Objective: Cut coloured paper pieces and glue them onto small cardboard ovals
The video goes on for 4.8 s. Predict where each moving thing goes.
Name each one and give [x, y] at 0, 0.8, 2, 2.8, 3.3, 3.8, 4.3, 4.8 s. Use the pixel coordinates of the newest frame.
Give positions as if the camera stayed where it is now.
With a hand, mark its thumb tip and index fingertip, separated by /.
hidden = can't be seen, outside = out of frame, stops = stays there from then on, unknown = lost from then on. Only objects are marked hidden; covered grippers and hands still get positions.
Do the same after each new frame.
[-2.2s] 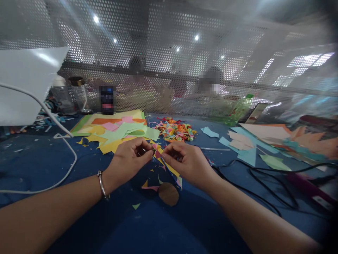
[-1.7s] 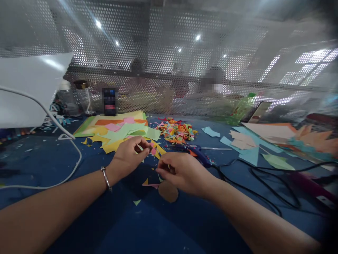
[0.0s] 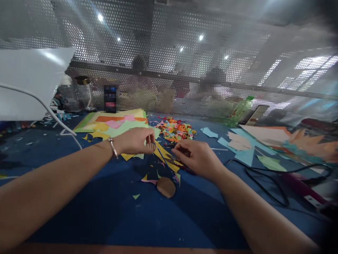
yellow paper strip: [166, 156] [165, 156] [146, 131] [146, 143] [148, 145] [156, 142] [153, 141] [152, 143]
small brown cardboard oval: [149, 147] [144, 172] [145, 172] [157, 151] [157, 155] stops
left hand: [152, 151]/[153, 145] [155, 147]/[156, 145] [142, 147]/[138, 142] [153, 158]/[155, 149] [156, 157]/[160, 153] [159, 156]/[162, 148] [156, 153]/[156, 158] [150, 151]/[160, 155]
right hand: [174, 151]/[177, 156] [181, 168]/[184, 172] [145, 178]/[147, 175] [161, 148]/[161, 155] [161, 150]/[162, 157] [161, 149]/[163, 158] [156, 153]/[163, 160] [157, 152]/[163, 160]

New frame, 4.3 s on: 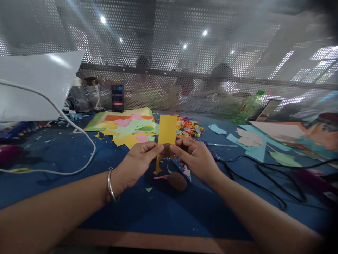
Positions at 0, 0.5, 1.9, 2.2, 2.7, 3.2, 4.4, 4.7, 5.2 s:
yellow paper strip: [167, 134] [165, 136] [161, 133] [163, 134] [161, 127] [159, 123] [162, 126] stops
small brown cardboard oval: [166, 150] [167, 151] [159, 147] [162, 149] [163, 144] [162, 141] [164, 145] stops
blue-handled scissors: [179, 164] [179, 164] [179, 161] [182, 163] [173, 159] [175, 160] [174, 153] stops
left hand: [168, 147]/[169, 151] [161, 145]/[172, 149] [163, 147]/[163, 146] [166, 150]/[167, 149] [169, 144]/[166, 144] [170, 142]/[165, 141] [167, 145]/[165, 141] stops
right hand: [169, 147]/[175, 154] [169, 146]/[175, 154] [187, 162]/[191, 165] [186, 155]/[188, 159] [173, 154]/[175, 159] [175, 143]/[170, 154] [173, 142]/[178, 153] stops

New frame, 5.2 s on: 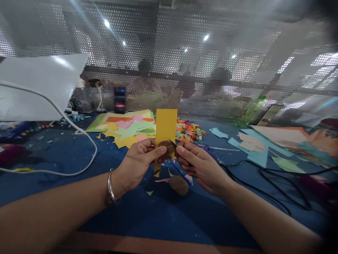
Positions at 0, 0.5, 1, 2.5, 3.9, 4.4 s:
yellow paper strip: [166, 129] [172, 130] [174, 133] [175, 140] [173, 142] [179, 140]
small brown cardboard oval: [166, 149] [165, 149] [164, 149] [163, 152] [164, 155] [174, 148]
blue-handled scissors: [176, 156] [176, 156] [176, 157] [175, 160] [179, 160] [187, 151]
left hand: [171, 148]/[169, 145] [169, 149]/[167, 147] [169, 150]/[165, 146] [171, 152]/[165, 151] [174, 159]/[169, 154] [172, 148]/[176, 147]
right hand: [176, 147]/[181, 157] [174, 147]/[179, 157] [174, 148]/[178, 158] [172, 150]/[179, 161] [169, 156]/[169, 158] [178, 147]/[179, 150]

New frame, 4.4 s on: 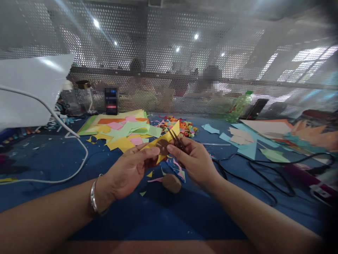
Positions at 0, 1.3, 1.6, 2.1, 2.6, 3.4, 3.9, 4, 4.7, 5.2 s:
yellow paper strip: [167, 139] [161, 134] [162, 134] [164, 139] [163, 140] [165, 140] [166, 140] [165, 140] [165, 141] [162, 143]
small brown cardboard oval: [163, 147] [148, 143] [149, 143] [154, 147] stops
blue-handled scissors: [176, 150] [164, 158] stops
left hand: [160, 148]/[164, 146] [156, 141]/[152, 139] [156, 142]/[153, 140] [161, 149]/[159, 145] [161, 150]/[160, 146] [162, 151]/[161, 146] [161, 151]/[160, 146] [160, 151]/[159, 147] [161, 150]/[159, 146] [159, 150]/[159, 149]
right hand: [166, 146]/[168, 149] [162, 145]/[163, 158] [163, 144]/[164, 158] [163, 144]/[164, 159] [163, 145]/[165, 160] [164, 145]/[169, 161] stops

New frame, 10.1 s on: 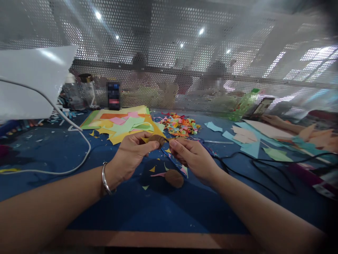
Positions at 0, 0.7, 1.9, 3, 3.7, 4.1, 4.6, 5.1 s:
yellow paper strip: [155, 129] [155, 129] [157, 130] [159, 131] [162, 133] [163, 136] [166, 142] [166, 142]
left hand: [163, 144]/[161, 141] [161, 143]/[162, 143] [164, 145]/[157, 141] [164, 146]/[162, 144] [165, 147]/[165, 147] [163, 147]/[163, 149] [162, 147]/[161, 147] [162, 148]/[164, 145]

